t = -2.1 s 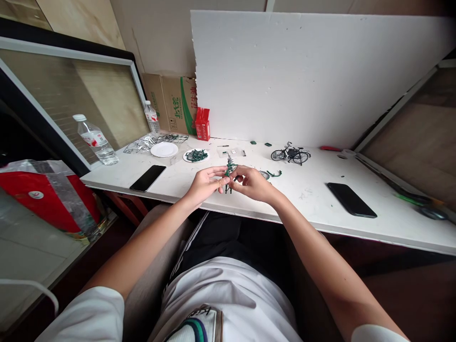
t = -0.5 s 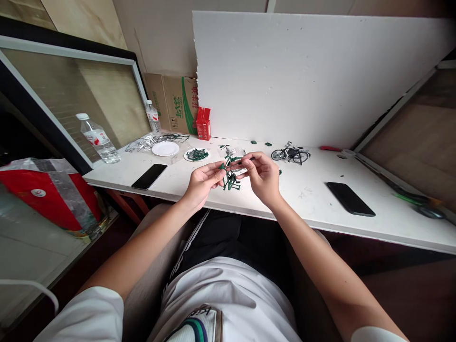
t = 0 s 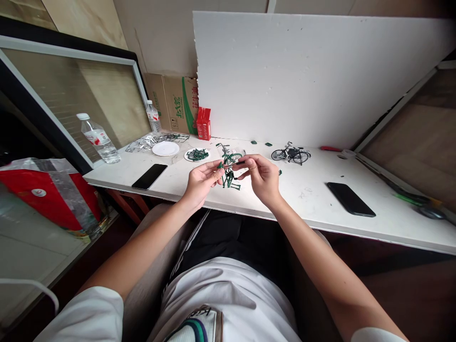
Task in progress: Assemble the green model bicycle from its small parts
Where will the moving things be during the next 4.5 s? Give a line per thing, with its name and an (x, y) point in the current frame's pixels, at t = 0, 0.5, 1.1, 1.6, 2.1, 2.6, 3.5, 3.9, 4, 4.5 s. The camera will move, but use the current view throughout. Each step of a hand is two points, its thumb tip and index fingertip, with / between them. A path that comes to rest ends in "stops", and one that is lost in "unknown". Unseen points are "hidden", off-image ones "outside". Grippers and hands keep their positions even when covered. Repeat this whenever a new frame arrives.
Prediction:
right hand: (249, 160)/(239, 160) (247, 162)/(238, 160) (239, 166)/(234, 168) (240, 165)/(235, 169) (240, 164)/(236, 169) (238, 167)/(234, 167) (240, 171)/(235, 167) (246, 167)/(244, 152) stops

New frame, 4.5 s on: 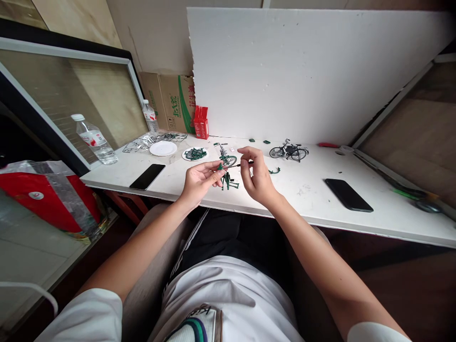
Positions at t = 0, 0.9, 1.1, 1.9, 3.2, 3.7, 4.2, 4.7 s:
small black screwdriver: (237, 165) (237, 167) (236, 166) (240, 177) (238, 175) (244, 180) (251, 184) (251, 184)
curved green fender: (274, 171) (274, 171) (274, 171) (274, 171) (274, 171) (274, 171) (265, 154) (278, 161)
right hand: (245, 164)/(239, 151) (243, 163)/(237, 153) (240, 165)/(237, 152) (241, 161)/(233, 164) (228, 172)/(227, 176) (246, 181)/(241, 176) (263, 161)/(258, 158) (273, 173)/(266, 166)

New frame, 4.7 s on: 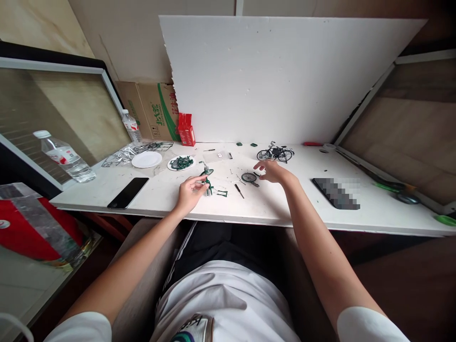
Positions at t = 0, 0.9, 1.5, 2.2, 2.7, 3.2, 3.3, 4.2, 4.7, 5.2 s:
curved green fender: (259, 170) (255, 167) (253, 166) (260, 181) (259, 181) (261, 183) (261, 183) (265, 187) stops
right hand: (261, 177)/(254, 170) (254, 169)/(250, 166) (250, 162)/(248, 157) (257, 185)/(260, 183) (257, 187)/(258, 185) (248, 183)/(249, 186) (238, 181)/(237, 181) (208, 187)/(211, 187) stops

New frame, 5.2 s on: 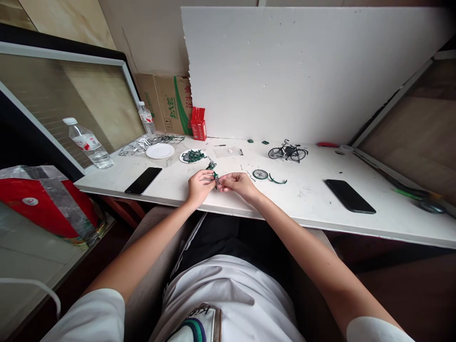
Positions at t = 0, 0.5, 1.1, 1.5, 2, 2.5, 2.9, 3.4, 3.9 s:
curved green fender: (278, 181) (278, 181) (278, 181) (278, 181) (278, 181) (278, 181) (278, 179) (238, 183) (226, 187)
right hand: (219, 179)/(220, 182) (219, 179)/(219, 182) (246, 169)/(245, 172) (247, 184)/(244, 180) (244, 175)/(239, 171) (269, 173)/(267, 169) (279, 184)/(279, 182) (239, 183)/(238, 183) (229, 189)/(228, 189)

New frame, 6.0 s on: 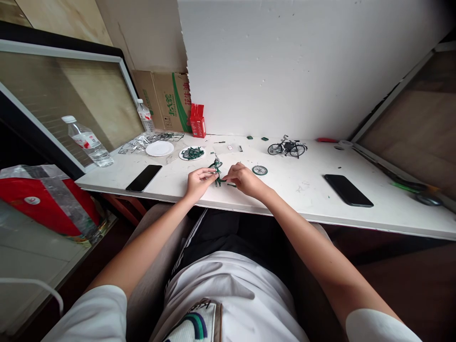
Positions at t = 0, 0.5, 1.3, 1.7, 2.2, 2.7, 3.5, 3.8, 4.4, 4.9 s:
curved green fender: (223, 180) (222, 178) (221, 177) (220, 177) (219, 176) (218, 176) (216, 178) (214, 178) (211, 175) (209, 176)
right hand: (229, 178)/(221, 181) (227, 176)/(222, 178) (223, 173)/(223, 178) (222, 171)/(220, 176) (223, 170)/(221, 171) (222, 170)/(221, 172) (217, 175)/(218, 176) (217, 179)/(216, 176) (223, 180)/(217, 173) (222, 183)/(214, 174)

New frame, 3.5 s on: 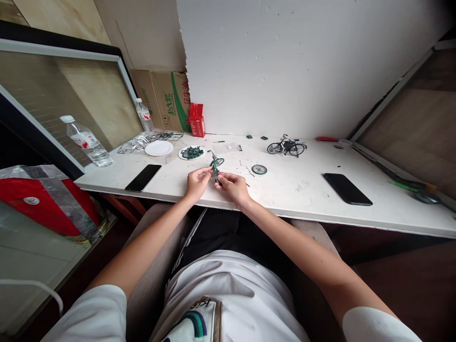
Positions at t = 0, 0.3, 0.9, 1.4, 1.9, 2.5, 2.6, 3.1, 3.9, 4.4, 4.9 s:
small black screwdriver: (248, 184) (248, 184) (248, 184) (248, 184) (240, 171) (239, 167) (239, 165) (224, 172) stops
curved green fender: (216, 178) (214, 178) (210, 175) (209, 175) stops
right hand: (216, 175)/(217, 175) (216, 178)/(215, 176) (223, 179)/(217, 172) (222, 182)/(214, 173) (238, 171)/(232, 169) (236, 166)/(236, 167) (237, 163)/(236, 164) (225, 173)/(221, 169) (224, 175)/(221, 173) stops

